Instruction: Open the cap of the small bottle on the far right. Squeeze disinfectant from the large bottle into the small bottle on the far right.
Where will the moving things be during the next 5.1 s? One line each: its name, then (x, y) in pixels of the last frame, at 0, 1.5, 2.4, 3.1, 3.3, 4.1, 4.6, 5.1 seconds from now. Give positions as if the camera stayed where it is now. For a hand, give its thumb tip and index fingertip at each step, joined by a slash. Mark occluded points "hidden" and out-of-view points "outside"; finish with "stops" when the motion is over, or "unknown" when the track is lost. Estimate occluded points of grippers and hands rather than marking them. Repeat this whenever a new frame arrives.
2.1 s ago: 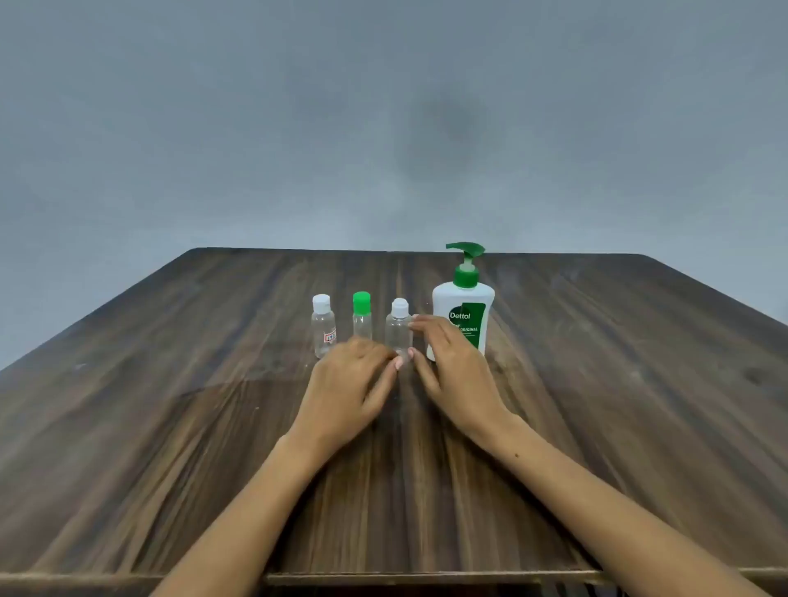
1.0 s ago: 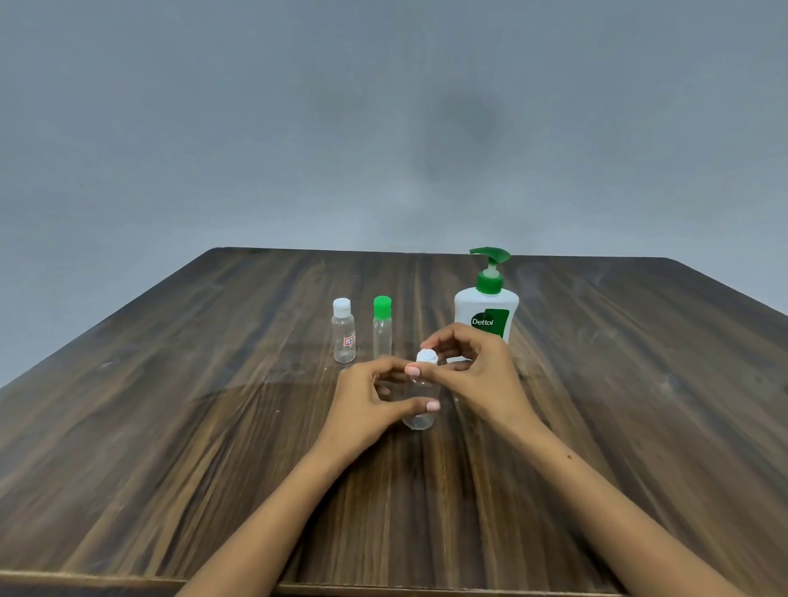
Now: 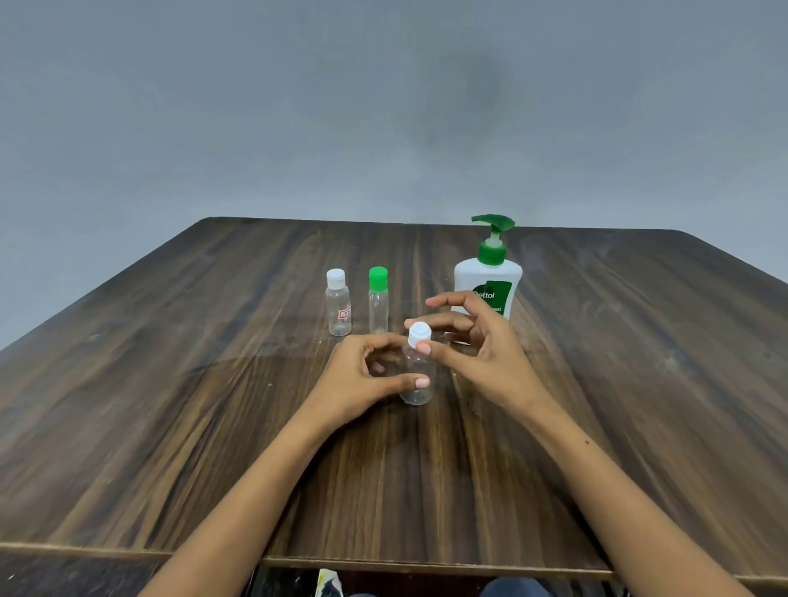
small clear plastic bottle: (417, 372) (418, 374) (410, 361) (414, 363) (420, 365) (420, 368) (420, 368) (412, 340)
small white bottle cap: (420, 334) (427, 329) (411, 421) (376, 414) stops
white and green Dettol pump bottle: (486, 288) (486, 288) (486, 288) (486, 288) (486, 288) (503, 360) (502, 359) (503, 351)
left hand: (431, 382)/(426, 348) (426, 379)/(428, 346) (418, 376)/(415, 340) (424, 376)/(419, 343) (434, 380)/(424, 348) (430, 383)/(427, 348) (430, 379)/(428, 346) (419, 352)/(416, 317)
right hand: (417, 345)/(429, 309) (418, 342)/(409, 326) (402, 433)/(433, 420) (488, 345)/(518, 340) (478, 323)/(529, 286) (471, 384)/(503, 337) (487, 335)/(547, 248) (508, 318)/(511, 253)

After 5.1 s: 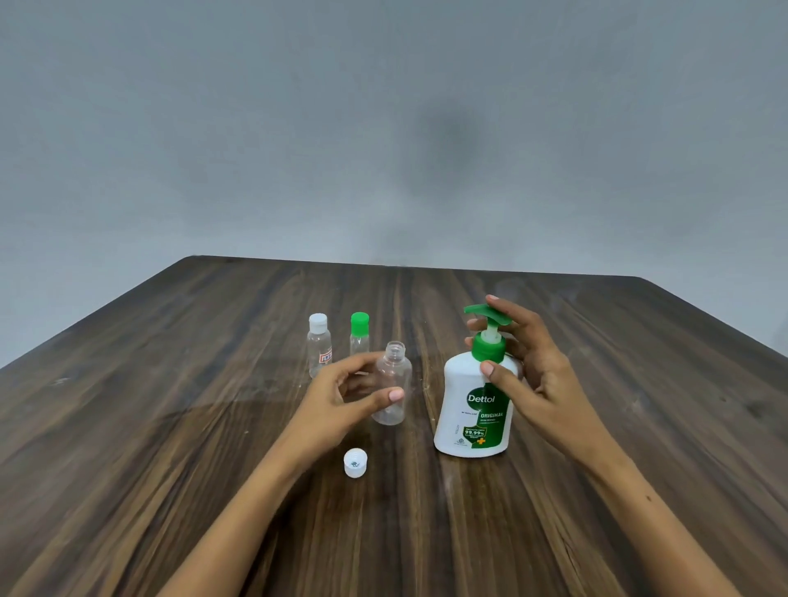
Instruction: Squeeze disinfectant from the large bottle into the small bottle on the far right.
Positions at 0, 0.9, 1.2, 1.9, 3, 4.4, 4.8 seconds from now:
small clear plastic bottle: (392, 385) (431, 363) stops
left hand: (398, 398)/(396, 363) (441, 374)/(432, 331) (452, 366)/(438, 325) (442, 371)/(439, 328) stops
right hand: (483, 366)/(484, 304) (491, 355)/(486, 300) (490, 358)/(483, 303) (492, 355)/(480, 306) (495, 347)/(479, 304) (503, 342)/(475, 307) (502, 343)/(474, 307)

